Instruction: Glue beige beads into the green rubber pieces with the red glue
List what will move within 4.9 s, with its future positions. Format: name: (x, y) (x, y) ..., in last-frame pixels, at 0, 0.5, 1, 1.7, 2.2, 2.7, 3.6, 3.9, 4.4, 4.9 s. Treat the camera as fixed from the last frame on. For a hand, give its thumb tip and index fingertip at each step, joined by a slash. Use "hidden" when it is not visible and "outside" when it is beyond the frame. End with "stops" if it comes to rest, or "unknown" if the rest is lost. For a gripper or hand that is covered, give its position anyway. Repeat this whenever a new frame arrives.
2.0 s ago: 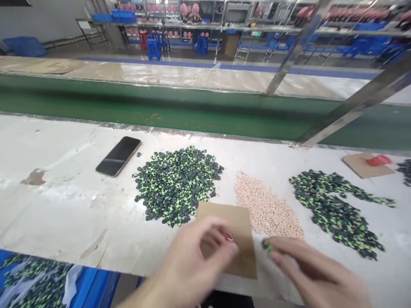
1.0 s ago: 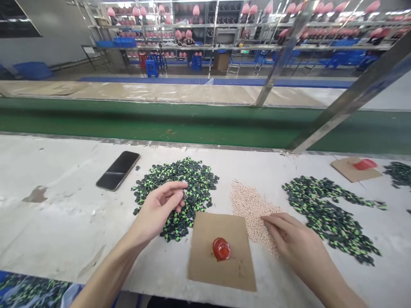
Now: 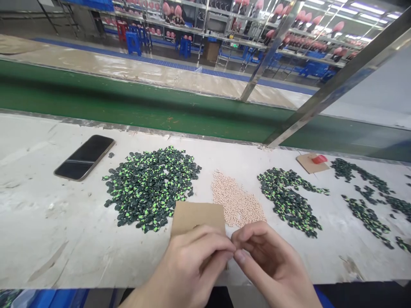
green and black rubber piece: hidden hidden hidden (177, 240) (179, 239) (199, 251) (219, 268) (218, 269) (221, 267) (250, 233)
small beige bead: hidden (234, 253) (223, 254) (212, 243) (211, 243) (220, 247) (225, 268) (222, 267) hidden hidden
left hand: (224, 246)/(238, 257) (223, 253)/(236, 264) (210, 251)/(223, 258) (177, 243)/(187, 233) (179, 242)/(181, 237) (199, 250)/(200, 244) (221, 268)/(222, 264) (221, 266)/(219, 265) unknown
right hand: (235, 244)/(239, 246) (234, 249)/(242, 252) (226, 253)/(224, 254) (217, 244)/(211, 250) (216, 243)/(208, 247) (222, 245)/(221, 252) (223, 266)/(221, 273) (219, 266)/(218, 271) (217, 277)/(220, 261) (256, 222)/(258, 225)

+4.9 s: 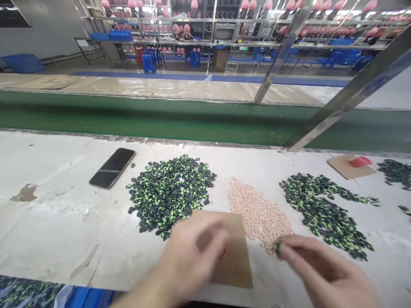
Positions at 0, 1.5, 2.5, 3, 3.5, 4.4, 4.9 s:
green and black rubber piece: hidden hidden hidden (205, 261) (205, 254) (232, 273) (233, 280)
small beige bead: hidden hidden (243, 270) (238, 260) (229, 255) (240, 274) (238, 280)
left hand: (217, 220)/(223, 214) (178, 180)/(177, 180) (233, 268)/(241, 289) (211, 263)/(215, 264) (202, 257)/(214, 252) (234, 273)/(232, 268) (238, 281)/(235, 279)
right hand: (283, 236)/(285, 238) (271, 219)/(266, 219) (247, 272)/(248, 268) (239, 258)/(237, 269) (232, 255)/(227, 261) (239, 271)/(242, 277) (235, 278)/(237, 289)

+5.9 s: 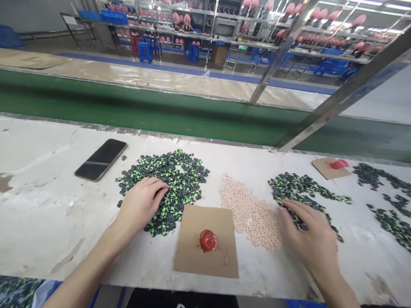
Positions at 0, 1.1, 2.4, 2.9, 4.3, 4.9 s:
small beige bead: hidden (246, 247) hidden (225, 250) (229, 264) (226, 269)
left hand: (164, 188)/(168, 193) (216, 243)/(232, 248) (211, 252)/(227, 257) (190, 249)/(194, 251) (215, 257)/(216, 258) (221, 256)/(218, 263)
right hand: (278, 208)/(275, 204) (241, 244)/(245, 244) (226, 253)/(224, 255) (227, 250)/(224, 256) (229, 262)/(229, 266) (224, 266)/(221, 274)

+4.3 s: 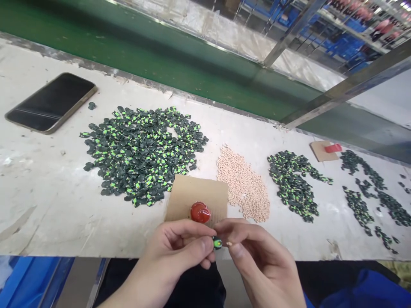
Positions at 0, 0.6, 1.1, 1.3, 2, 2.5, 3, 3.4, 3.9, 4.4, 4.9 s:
left hand: (214, 237)/(213, 236) (228, 242)/(217, 244) (218, 182)/(215, 173) (201, 141)/(205, 132) (177, 119)/(180, 122) (179, 138)/(172, 144) (232, 227)/(252, 234) (219, 231)/(233, 245) (211, 241)/(225, 245) (202, 238)/(220, 250) (177, 219)/(185, 213)
right hand: (228, 241)/(229, 246) (220, 244)/(218, 254) unknown

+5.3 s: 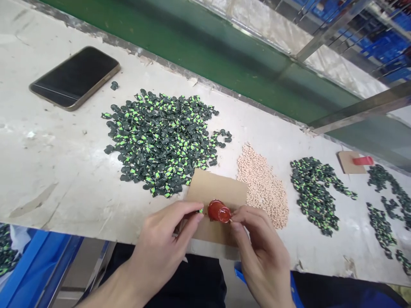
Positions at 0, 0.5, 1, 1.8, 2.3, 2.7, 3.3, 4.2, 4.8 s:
green and black rubber piece: (200, 210) (231, 234) (249, 252) (267, 216) hidden hidden hidden hidden hidden
green and black rubber piece: hidden hidden hidden hidden hidden hidden hidden (254, 241) (220, 223)
small beige bead: (231, 221) (253, 239) (253, 251) hidden hidden hidden hidden hidden hidden
left hand: (197, 213)/(204, 214) (228, 237)/(238, 233) (250, 250)/(250, 244) (219, 189)/(222, 181) (185, 132)/(187, 138) (185, 129)/(189, 136) (235, 192)/(239, 196) (262, 246)/(279, 267) (235, 243)/(259, 256)
right hand: (234, 222)/(227, 222) (252, 234)/(251, 241) (253, 246)/(254, 254) (289, 216)/(282, 210) (299, 192)/(290, 185) (267, 185)/(251, 184) (301, 204)/(298, 209) (281, 247)/(284, 229) (251, 242)/(248, 248)

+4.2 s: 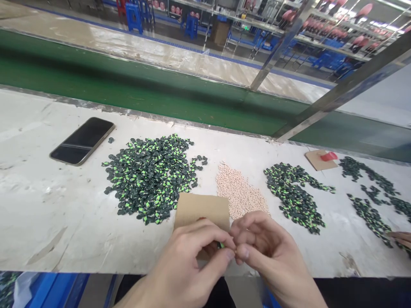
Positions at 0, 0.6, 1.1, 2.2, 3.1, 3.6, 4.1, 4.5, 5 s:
green and black rubber piece: (221, 246) (200, 237) (187, 231) (214, 255) (219, 257) (220, 263) hidden hidden hidden
green and black rubber piece: hidden hidden hidden hidden hidden hidden hidden (156, 203) (165, 220)
small beige bead: hidden (221, 252) (216, 236) (224, 255) (223, 256) hidden hidden hidden hidden
left hand: (227, 248)/(239, 263) (211, 252)/(223, 256) (183, 234)/(191, 233) (218, 260)/(216, 251) (217, 254)/(215, 262) (217, 253)/(219, 259) (155, 198)/(162, 196) (156, 204)/(154, 203) (171, 220)/(164, 216)
right hand: (235, 245)/(241, 231) (222, 248)/(221, 254) (221, 236)/(214, 239) (224, 252)/(224, 259) (214, 267)/(226, 249) (220, 267)/(225, 263) (291, 201)/(290, 207) (238, 198)/(230, 195) (249, 203)/(243, 204)

